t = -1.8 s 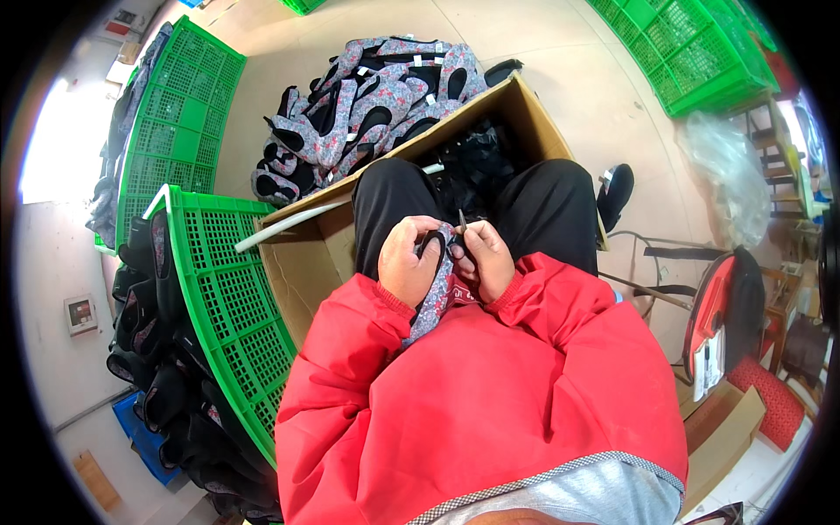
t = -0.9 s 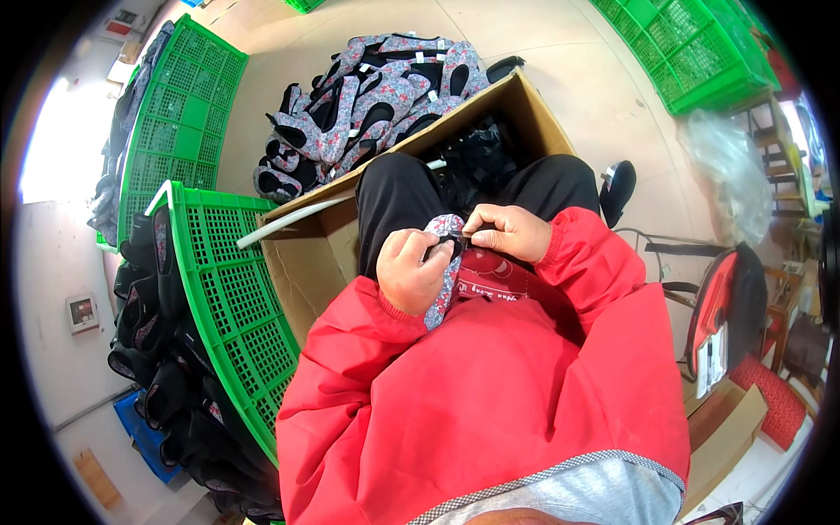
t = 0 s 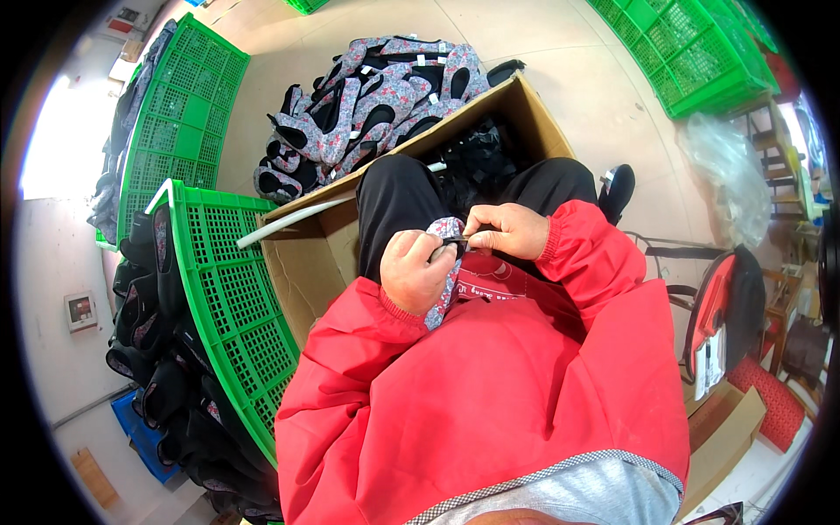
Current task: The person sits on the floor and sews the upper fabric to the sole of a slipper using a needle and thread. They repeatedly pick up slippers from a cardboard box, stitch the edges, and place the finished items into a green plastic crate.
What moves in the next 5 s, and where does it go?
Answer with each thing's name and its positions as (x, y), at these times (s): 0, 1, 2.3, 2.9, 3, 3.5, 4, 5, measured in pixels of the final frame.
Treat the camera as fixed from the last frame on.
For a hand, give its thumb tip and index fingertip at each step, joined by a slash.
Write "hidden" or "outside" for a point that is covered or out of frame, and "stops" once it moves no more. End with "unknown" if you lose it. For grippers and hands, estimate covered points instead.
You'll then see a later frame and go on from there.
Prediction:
black slipper with floral lining: (446, 269) hidden (443, 242) (441, 272) (437, 277) (439, 280) (429, 272) (432, 268)
small thread snips: (461, 240) (464, 241) (477, 169) (459, 211) (460, 214) (452, 216) (467, 214) (459, 236)
right hand: (471, 241)/(474, 237) (471, 240)/(474, 242) (462, 185)/(463, 153) (466, 227)/(453, 218) (471, 237)/(455, 234) (444, 247)/(425, 239) (450, 223)/(442, 222) (449, 249)/(463, 246)

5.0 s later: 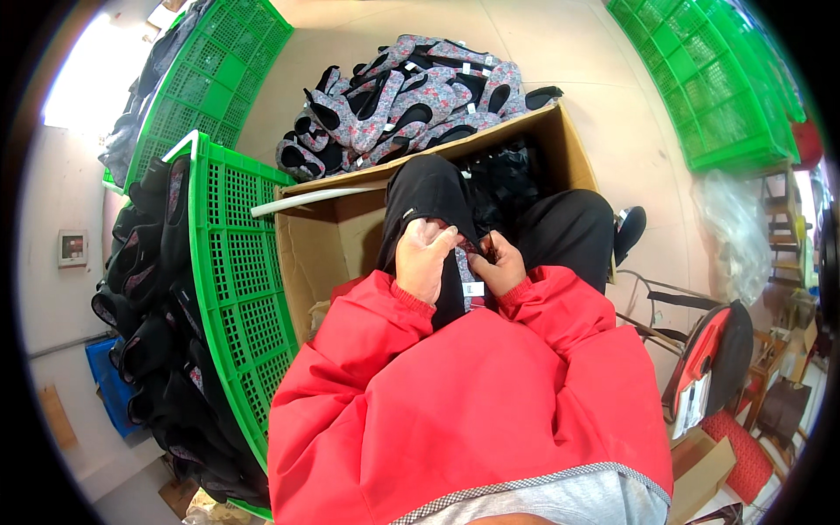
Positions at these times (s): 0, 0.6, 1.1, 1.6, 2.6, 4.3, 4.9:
black slipper with floral lining: (453, 273) (452, 264) (453, 265) (455, 265) (432, 259) stops
small thread snips: (483, 247) (477, 212) (470, 215) (477, 208) (467, 211) stops
left hand: (453, 232)/(446, 209) (427, 204)/(442, 208) (433, 205)/(446, 209) (434, 207)/(443, 209) (435, 212)/(438, 202) (461, 192)/(458, 188) unknown
right hand: (471, 258)/(485, 257) (476, 221)/(479, 204) (468, 225)/(474, 209) (467, 216)/(474, 204) (473, 213)/(466, 205) (467, 221)/(464, 218) (469, 222)/(466, 217)

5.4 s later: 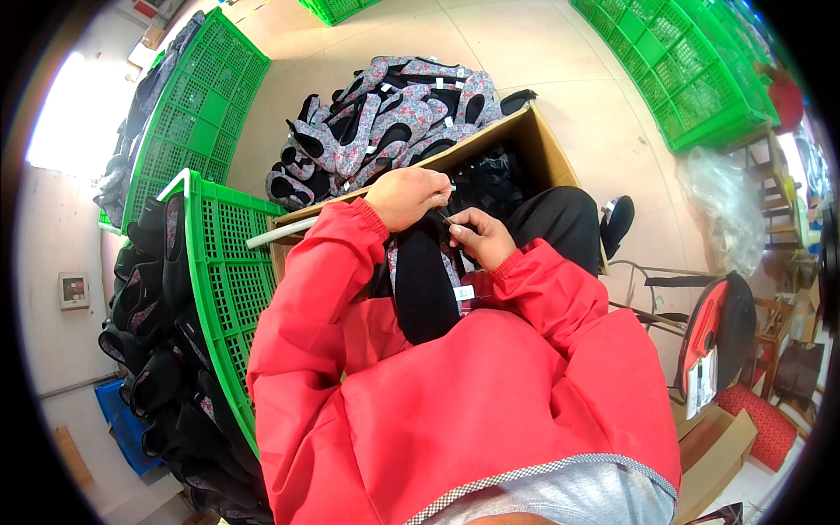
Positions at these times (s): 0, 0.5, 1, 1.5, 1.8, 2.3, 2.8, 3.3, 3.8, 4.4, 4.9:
black slipper with floral lining: (424, 273) (428, 271) (421, 271) (423, 275) (425, 276) (425, 283) (399, 269) (424, 274) (369, 263) (365, 241) (389, 244)
small thread snips: (453, 223) (469, 241) (467, 244) (463, 245) (463, 246) (472, 254) (476, 248) (471, 214) (510, 198) (479, 218) (465, 247)
left hand: (443, 200)/(438, 196) (433, 164)/(439, 164) (347, 234)/(347, 226) (397, 259)/(395, 251) (406, 265)/(392, 262) (391, 270)/(378, 279) (365, 259)/(364, 242) (399, 257)/(405, 240) (329, 246)/(339, 233) (321, 236)/(327, 226) (362, 233)/(357, 230)
right hand: (451, 230)/(448, 226) (446, 250)/(455, 232) (446, 257)/(456, 243) (444, 258)/(451, 245) (443, 260)/(453, 248) (454, 264)/(462, 260) (458, 253)/(458, 246) (456, 219)/(457, 208) (487, 205)/(500, 184) (473, 253)/(467, 216) (443, 268)/(436, 245)

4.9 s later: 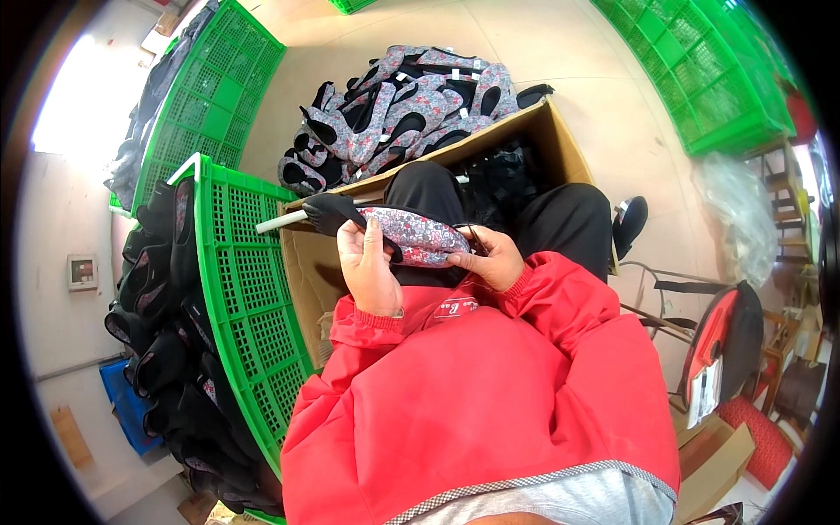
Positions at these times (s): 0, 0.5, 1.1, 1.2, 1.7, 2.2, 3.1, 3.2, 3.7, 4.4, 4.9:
black slipper with floral lining: (398, 234) (477, 193) (472, 235) (464, 239) (446, 234) (431, 231) (421, 229) (418, 230) (407, 236) (410, 230) (411, 228)
small thread snips: (475, 240) (558, 230) (518, 251) (510, 245) (472, 221) (439, 201) (432, 194) (433, 201) (433, 225) (432, 228) (443, 224)
left hand: (371, 222)/(366, 218) (463, 189)/(445, 167) (459, 224)/(475, 229) (442, 232)/(455, 240) (420, 240)/(413, 244) (404, 235)/(406, 233) (417, 249)/(412, 247) (422, 256)/(408, 249) (384, 260)/(378, 251) (400, 253)/(387, 232) (404, 253)/(390, 230)
right hand: (452, 260)/(446, 237) (510, 234)/(533, 217) (490, 267)/(504, 250) (477, 272)/(489, 256) (448, 264)/(461, 251) (420, 221)/(426, 212) (412, 212)/(423, 207) (411, 215)/(425, 211) (411, 229)/(421, 233) (407, 240)/(416, 236) (418, 234)/(422, 225)

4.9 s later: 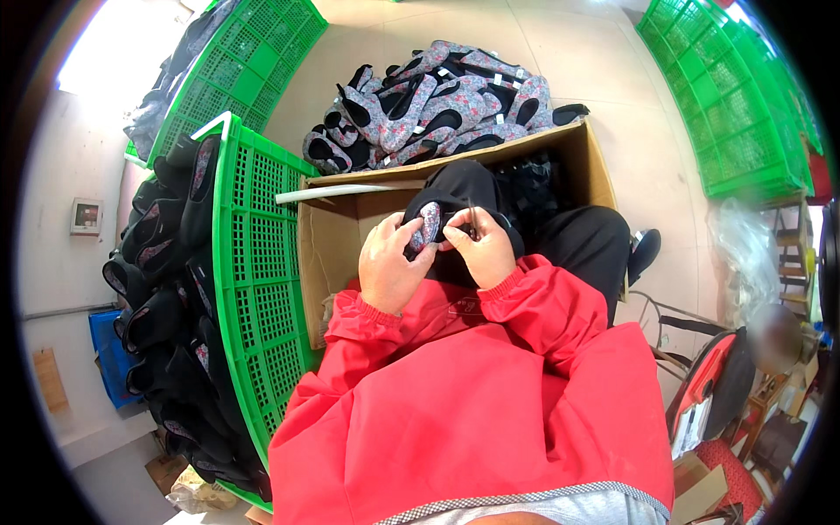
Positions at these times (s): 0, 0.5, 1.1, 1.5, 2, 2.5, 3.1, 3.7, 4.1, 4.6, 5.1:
black slipper with floral lining: (440, 223) (449, 228) (450, 227) (453, 225) (446, 234) (448, 246) (449, 244) (472, 228) (468, 229) (443, 245) (469, 238)
small thread snips: (472, 224) (483, 207) (481, 215) (474, 209) (502, 218) (509, 228) (524, 234) (560, 216) (557, 217) (530, 227) (517, 209)
left hand: (429, 247)/(418, 222) (428, 240)/(424, 218) (428, 195)/(426, 194) (426, 188)/(424, 185) (398, 208)/(395, 190) (377, 191)/(385, 168) (373, 185)/(386, 182) (410, 208)/(407, 190) (395, 198)/(403, 187) (346, 187)/(373, 186) (422, 194)/(436, 196)
right hand: (446, 230)/(451, 222) (469, 224)/(478, 202) (466, 234)/(475, 222) (461, 226)/(469, 216) (472, 234)/(480, 230) (490, 241)/(487, 239) (509, 237)/(503, 228) (538, 212)/(530, 210) (534, 215)/(525, 212) (514, 224)/(503, 221) (501, 206)/(495, 211)

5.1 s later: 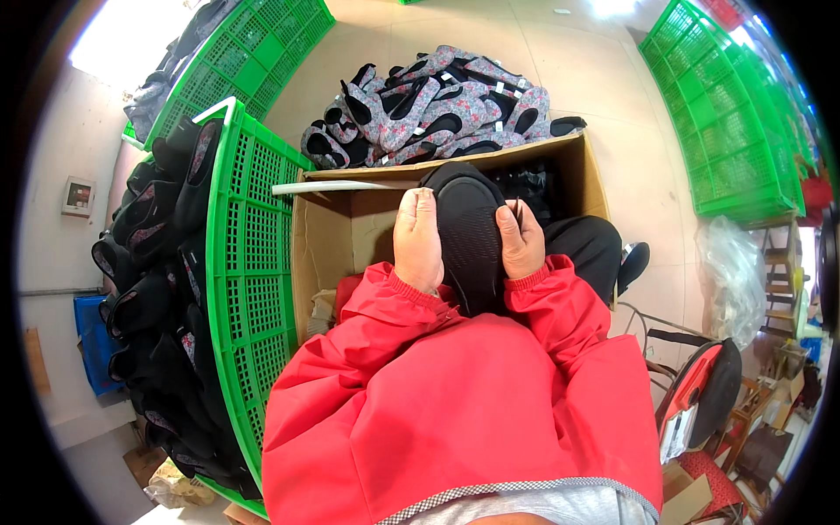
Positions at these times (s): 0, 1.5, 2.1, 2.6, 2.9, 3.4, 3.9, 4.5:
black slipper with floral lining: (469, 239) (465, 222) (450, 234) (467, 226) (472, 233) (485, 234) (144, 183) (107, 305)
small thread snips: (517, 213) (573, 205) (543, 214) (549, 227) (545, 230) (538, 233) (533, 237) (527, 241)
left hand: (425, 192)/(439, 195) (492, 260)/(485, 238) (506, 246)/(516, 232) (363, 190)/(372, 180) (392, 203)/(406, 205) (427, 222)/(430, 229) (147, 259)/(151, 238) (114, 293)/(104, 305)
right hand: (501, 209)/(495, 214) (578, 211)/(540, 185) (535, 210)/(518, 210) (540, 219)/(521, 227) (540, 220)/(520, 226) (556, 217)/(532, 217) (540, 217)/(527, 217) (530, 219)/(522, 222)

